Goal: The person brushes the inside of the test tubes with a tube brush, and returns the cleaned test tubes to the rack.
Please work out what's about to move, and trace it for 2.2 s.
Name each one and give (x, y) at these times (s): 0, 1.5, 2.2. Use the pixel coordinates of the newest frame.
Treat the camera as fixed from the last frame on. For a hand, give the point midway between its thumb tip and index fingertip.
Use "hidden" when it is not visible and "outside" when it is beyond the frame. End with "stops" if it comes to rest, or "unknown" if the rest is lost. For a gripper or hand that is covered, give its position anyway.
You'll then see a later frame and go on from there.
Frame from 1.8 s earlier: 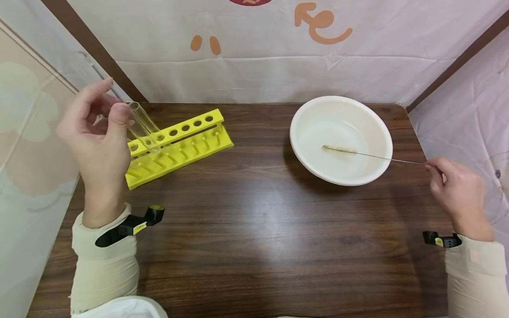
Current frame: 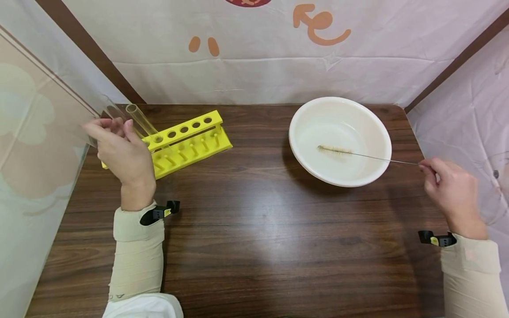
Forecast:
clear glass test tube: (126, 122) (135, 136) (131, 137)
left hand: (109, 117) (132, 131) (139, 130)

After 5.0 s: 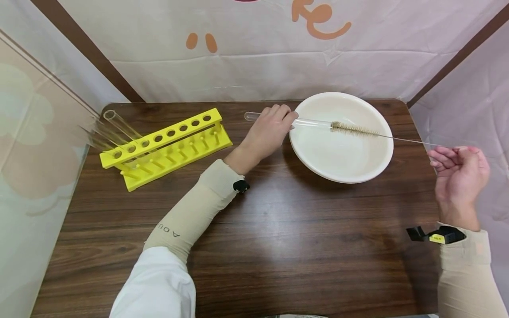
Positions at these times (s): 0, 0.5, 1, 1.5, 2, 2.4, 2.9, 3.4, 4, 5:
wire tube brush: (393, 138) (393, 139) (380, 138) (366, 137) (335, 135) (335, 135) (336, 136) (337, 136) (343, 136) (358, 138)
clear glass test tube: (288, 121) (291, 124) (298, 125) (305, 127) (320, 132) (320, 130) (322, 130) (321, 131) (320, 132) (310, 130)
left hand: (284, 120) (287, 123) (294, 125) (301, 128) (316, 132) (316, 131) (316, 132) (317, 134) (313, 135) (305, 134)
right hand: (445, 149) (448, 148) (430, 142) (410, 141) (374, 144) (374, 149) (374, 156) (377, 149) (383, 144) (397, 146)

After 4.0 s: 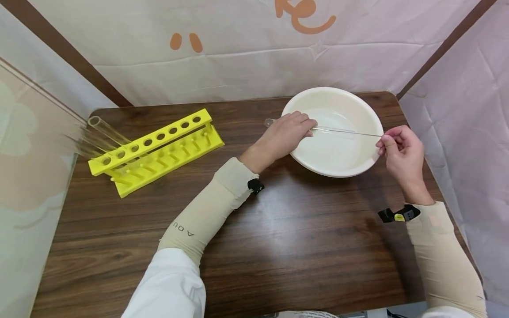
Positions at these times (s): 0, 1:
wire tube brush: (333, 130) (347, 132)
right hand: (372, 137) (386, 138)

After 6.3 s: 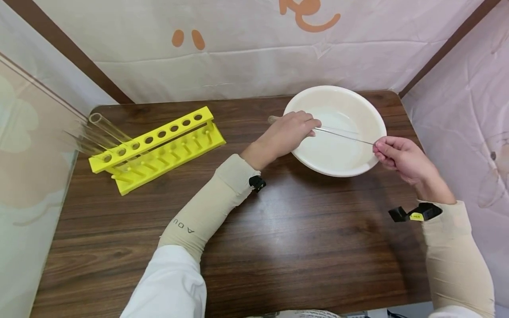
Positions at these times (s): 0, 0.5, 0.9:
wire tube brush: (327, 132) (334, 130) (340, 133)
right hand: (365, 148) (372, 140) (376, 142)

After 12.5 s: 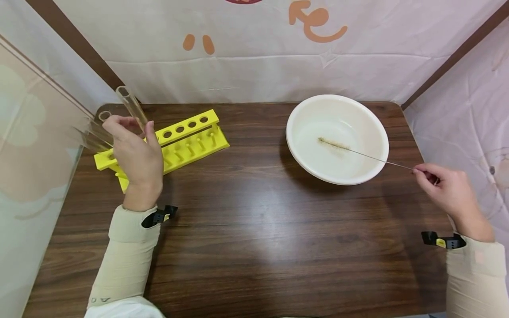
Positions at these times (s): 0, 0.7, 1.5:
clear glass test tube: (141, 119) (135, 123) (145, 131)

